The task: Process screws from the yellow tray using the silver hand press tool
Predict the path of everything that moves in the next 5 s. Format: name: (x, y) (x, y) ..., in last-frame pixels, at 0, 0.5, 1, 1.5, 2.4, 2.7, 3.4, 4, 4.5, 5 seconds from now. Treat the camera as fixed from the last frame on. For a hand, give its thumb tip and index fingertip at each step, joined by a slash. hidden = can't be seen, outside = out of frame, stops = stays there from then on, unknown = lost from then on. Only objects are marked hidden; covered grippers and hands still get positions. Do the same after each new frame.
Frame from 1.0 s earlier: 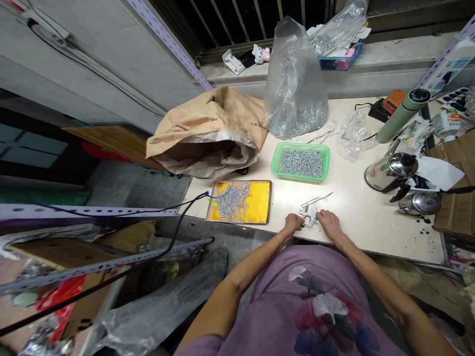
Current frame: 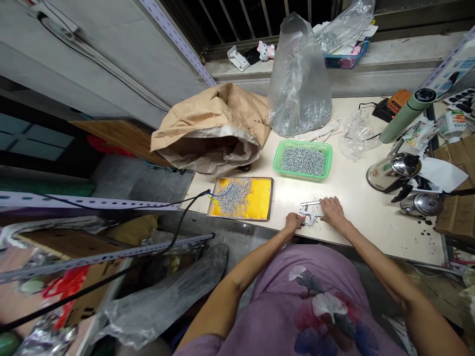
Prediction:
silver hand press tool: (309, 212) (320, 211) (320, 210) (305, 208) (299, 212) (300, 212) (305, 209) stops
left hand: (304, 219)/(302, 222) (318, 218)/(320, 203) (319, 211)/(319, 209) (316, 232)/(322, 221) (266, 192)/(270, 193) (270, 193)/(272, 193) (301, 214)/(300, 215) stops
right hand: (320, 215)/(318, 201) (321, 218)/(321, 203) (327, 210)/(323, 209) (326, 199)/(324, 199) (294, 182)/(292, 175) (307, 203)/(303, 200) (319, 212)/(316, 212) (320, 213)/(315, 213) (315, 215)/(313, 194) (317, 212)/(315, 196)

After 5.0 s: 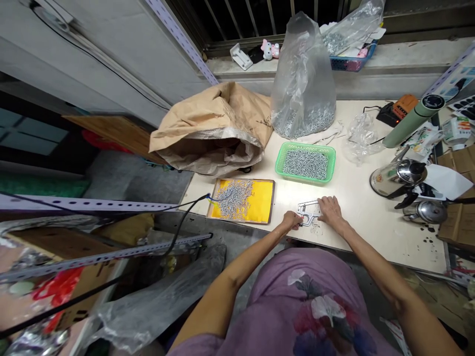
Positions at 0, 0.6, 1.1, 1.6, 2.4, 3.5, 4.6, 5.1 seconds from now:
silver hand press tool: (307, 213) (319, 211) (320, 209) (303, 212) (295, 211) (301, 213) (303, 215) (312, 213)
left hand: (302, 221)/(300, 221) (316, 219)/(319, 207) (316, 215)/(317, 208) (318, 235)/(323, 222) (248, 205)/(251, 206) (296, 217)/(296, 220) (296, 220)/(296, 224) (309, 221)/(310, 210)
right hand: (319, 216)/(317, 200) (321, 217)/(320, 208) (323, 214)/(320, 208) (321, 198)/(319, 198) (298, 216)/(293, 222) (316, 221)/(314, 222) (315, 220)/(314, 199) (315, 218)/(315, 206)

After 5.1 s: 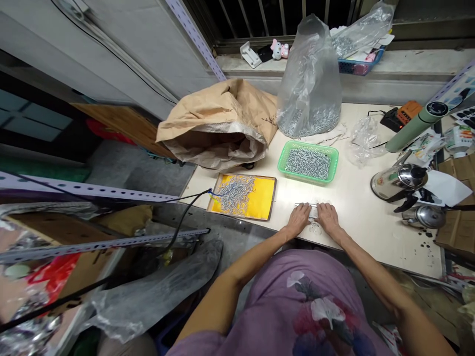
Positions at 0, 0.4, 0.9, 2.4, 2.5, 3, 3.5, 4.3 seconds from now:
silver hand press tool: (312, 212) (315, 212) (303, 210) (282, 210) (282, 210) (282, 210) (282, 210) (298, 212)
left hand: (308, 220)/(310, 210) (311, 216)/(313, 213) (311, 223)/(317, 216) (248, 193)/(251, 194) (249, 193)/(250, 196) (256, 201)/(254, 204) (248, 196)/(248, 201) (295, 216)/(294, 218)
right hand: (315, 217)/(315, 206) (320, 213)/(316, 213) (319, 212)/(317, 206) (303, 187)/(301, 180) (293, 194)/(290, 192) (248, 198)/(253, 202) (248, 192)/(248, 191) (318, 222)/(314, 223)

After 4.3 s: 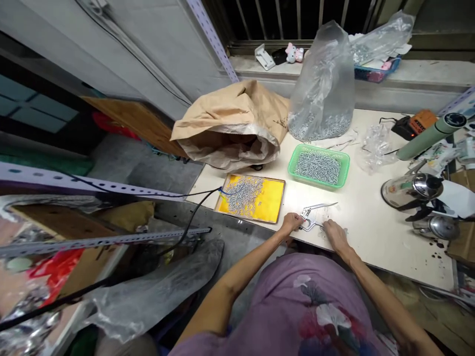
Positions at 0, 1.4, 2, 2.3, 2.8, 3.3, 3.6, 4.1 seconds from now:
silver hand press tool: (310, 218) (313, 218) (317, 219) (323, 218) (324, 218) (309, 216) (306, 214) (306, 221)
left hand: (303, 220)/(302, 222) (304, 226)/(304, 226) (310, 224)/(310, 217) (319, 223)/(323, 213) (319, 218)/(322, 217) (322, 237)/(328, 229) (301, 231)/(305, 227) (258, 203)/(261, 205)
right hand: (327, 227)/(323, 229) (322, 226)/(323, 201) (324, 222)/(323, 211) (328, 221)/(323, 215) (327, 221)/(325, 217) (331, 205)/(329, 206) (301, 223)/(298, 225) (306, 193)/(300, 191)

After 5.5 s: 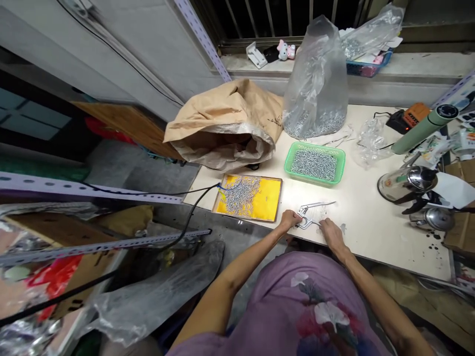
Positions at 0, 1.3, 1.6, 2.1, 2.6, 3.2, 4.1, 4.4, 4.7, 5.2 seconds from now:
silver hand press tool: (307, 216) (307, 218) (319, 216) (321, 217) (305, 215) (300, 215) (303, 219) stops
left hand: (300, 220)/(299, 221) (301, 223)/(300, 220) (316, 225)/(320, 209) (318, 218)/(317, 219) (316, 239)/(321, 230) (300, 239)/(300, 239) (278, 206)/(281, 205) (299, 221)/(298, 222) stops
right hand: (321, 226)/(319, 226) (318, 223)/(316, 212) (320, 224)/(319, 210) (327, 220)/(321, 219) (329, 211)/(328, 212) (294, 220)/(293, 223) (317, 226)/(316, 227) stops

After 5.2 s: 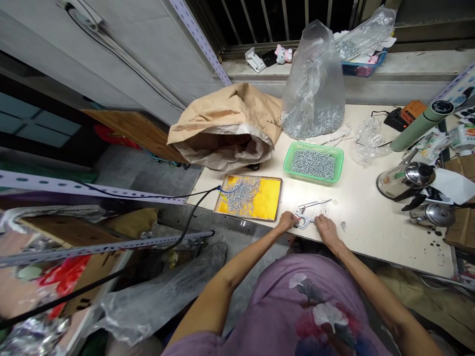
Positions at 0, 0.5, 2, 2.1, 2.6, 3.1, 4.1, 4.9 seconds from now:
silver hand press tool: (304, 215) (304, 216) (316, 218) (316, 217) (304, 215) (300, 215) (302, 218) (313, 213)
left hand: (297, 221)/(296, 223) (297, 223)/(297, 225) (314, 222)/(313, 218) (315, 221)/(313, 218) (314, 230)/(322, 221) (297, 233)/(297, 227) (253, 193)/(257, 193) (304, 218)/(303, 220)
right hand: (318, 222)/(315, 222) (320, 224)/(314, 223) (322, 220)/(318, 219) (322, 219)/(318, 220) (325, 213)/(322, 210) (297, 221)/(295, 224) (311, 224)/(309, 220) (325, 218)/(322, 217)

